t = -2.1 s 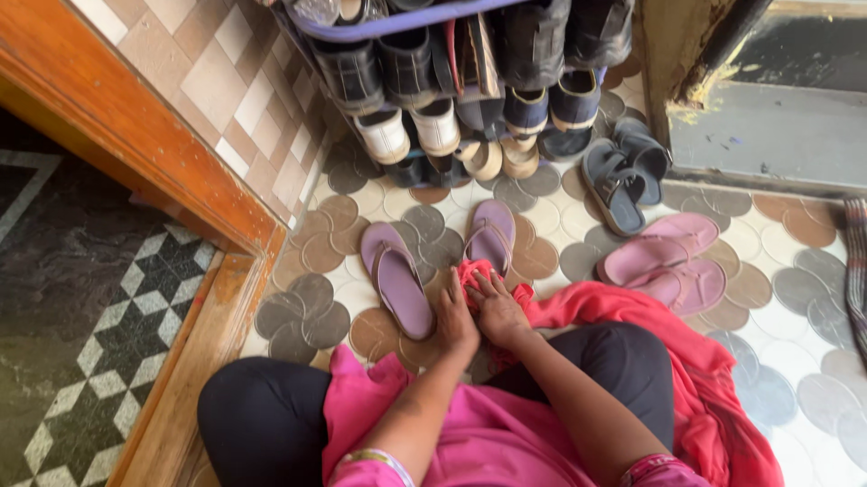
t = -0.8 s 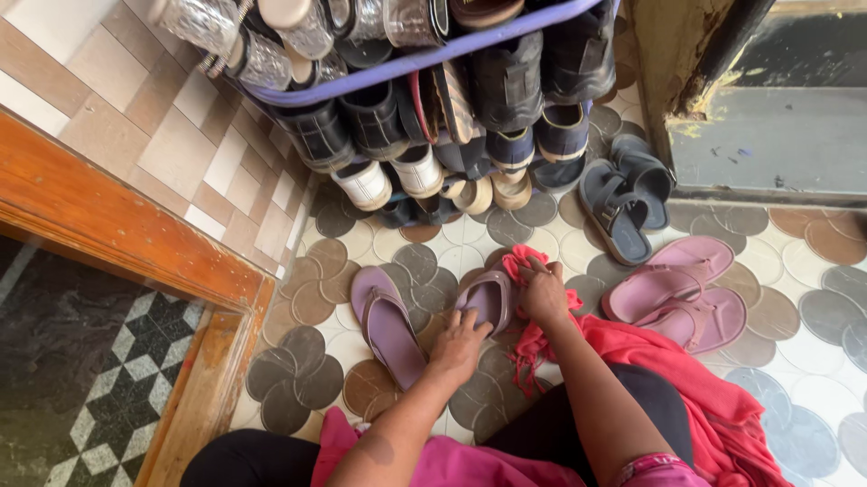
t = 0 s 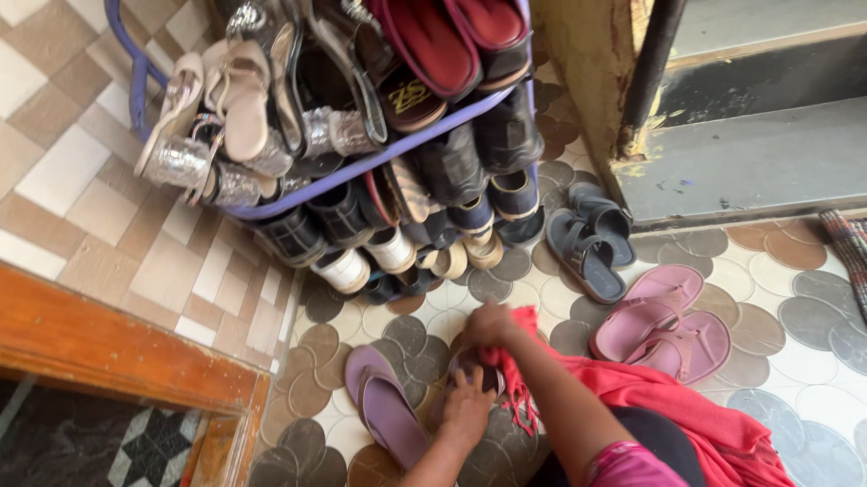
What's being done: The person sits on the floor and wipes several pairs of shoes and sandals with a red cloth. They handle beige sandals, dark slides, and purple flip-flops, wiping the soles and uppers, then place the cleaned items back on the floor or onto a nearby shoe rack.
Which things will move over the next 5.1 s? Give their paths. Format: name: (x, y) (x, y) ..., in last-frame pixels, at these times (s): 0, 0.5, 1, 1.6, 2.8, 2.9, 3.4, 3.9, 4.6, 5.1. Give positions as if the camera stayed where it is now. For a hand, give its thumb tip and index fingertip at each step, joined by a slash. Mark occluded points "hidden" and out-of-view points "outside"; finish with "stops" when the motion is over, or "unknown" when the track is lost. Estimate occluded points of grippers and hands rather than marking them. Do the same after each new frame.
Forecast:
red cloth: (650, 388) (665, 396) (656, 385) (682, 401) (642, 386) (637, 381) (655, 388) (618, 382) (654, 384) (668, 383)
purple flip-flop: (470, 368) (494, 365) (484, 367) (485, 374) (460, 374) (460, 370) (466, 361) (470, 336) (472, 369) (477, 336)
left hand: (485, 405)/(489, 397) (480, 404)/(490, 394) (484, 402)/(492, 391) (481, 405)/(476, 375) (469, 414)/(483, 374) (472, 418)/(481, 376) (472, 396)/(475, 382) (476, 405)/(479, 402) (473, 414)/(473, 376) (485, 394)/(475, 362)
right hand: (467, 342)/(470, 335) (496, 325)/(491, 321) (492, 334)/(480, 329) (512, 394)/(517, 383) (489, 341)/(476, 311) (482, 351)/(466, 320) (494, 401)/(504, 361) (457, 385)/(450, 378) (519, 333)/(517, 319) (578, 328)/(571, 302)

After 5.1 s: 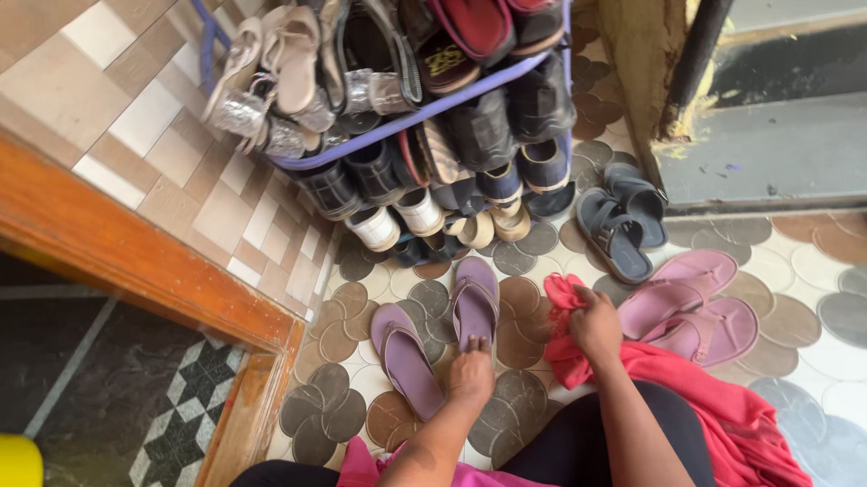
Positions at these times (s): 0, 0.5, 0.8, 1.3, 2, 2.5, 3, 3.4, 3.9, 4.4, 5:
red cloth: (664, 371) (645, 368) (613, 369) (636, 367) (630, 370) (623, 363) (576, 363) (598, 361) (639, 361) (630, 363) (601, 358)
purple flip-flop: (474, 304) (500, 281) stops
purple flip-flop: (405, 358) (405, 358) (404, 366) (452, 345) (463, 333) (462, 328) (477, 310) (472, 318) (476, 327) (472, 325) (457, 316)
left hand: (487, 370)/(480, 339) (449, 352)/(433, 325) (416, 381)/(378, 365) (458, 367)/(422, 339) (465, 364)/(450, 333) (468, 364)/(458, 336) (497, 382)/(487, 354) (489, 372)/(486, 350) (489, 372)/(487, 343) (489, 368)/(483, 336) (483, 364)/(441, 329)
right hand: (580, 311)/(576, 286) (526, 330)/(515, 306) (477, 375)/(447, 348) (538, 328)/(545, 301) (485, 387)/(492, 365) (490, 357)/(494, 334) (449, 352)/(435, 347) (479, 333)/(468, 320) (516, 295)/(509, 287) (522, 330)/(515, 319) (464, 347)/(463, 322)

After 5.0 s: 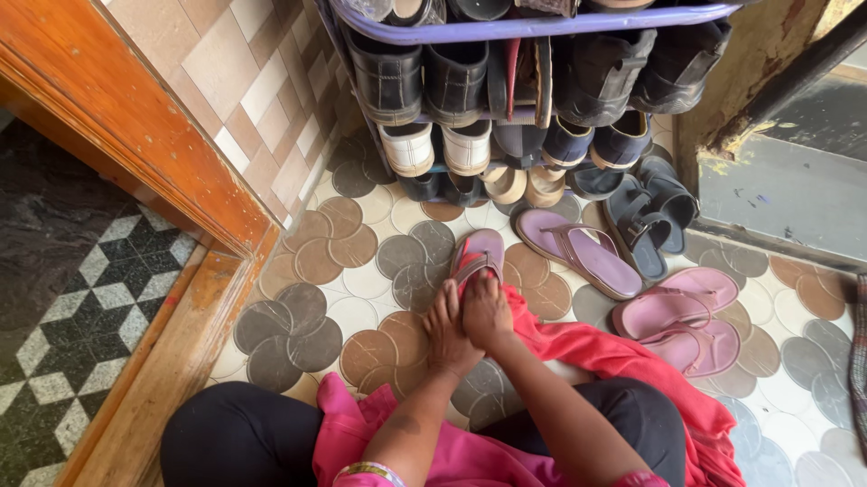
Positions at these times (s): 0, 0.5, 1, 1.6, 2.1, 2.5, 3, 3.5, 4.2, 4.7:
red cloth: (616, 353) (619, 351) (643, 370) (668, 380) (651, 365) (616, 338) (626, 351) (610, 340) (640, 360) (683, 401)
purple flip-flop: (475, 271) (476, 273) (484, 298) (481, 303) (480, 261) (471, 293) (473, 274) (472, 287) (472, 267) (466, 269)
left hand: (488, 329)/(455, 281) (483, 333)/(449, 280) (479, 314)/(480, 295) (469, 337)/(474, 303) (473, 297)/(468, 256) (470, 312)/(464, 275) (469, 300)/(464, 261) (470, 299)/(463, 272) (466, 286)/(462, 256) (463, 294)/(461, 271)
right hand: (468, 304)/(472, 277) (470, 310)/(461, 281) (454, 383)/(467, 320) (521, 354)/(514, 328) (495, 345)/(487, 323) (475, 260)/(470, 230) (497, 296)/(496, 280) (465, 253)/(451, 237) (474, 326)/(500, 292) (594, 313)/(600, 292)

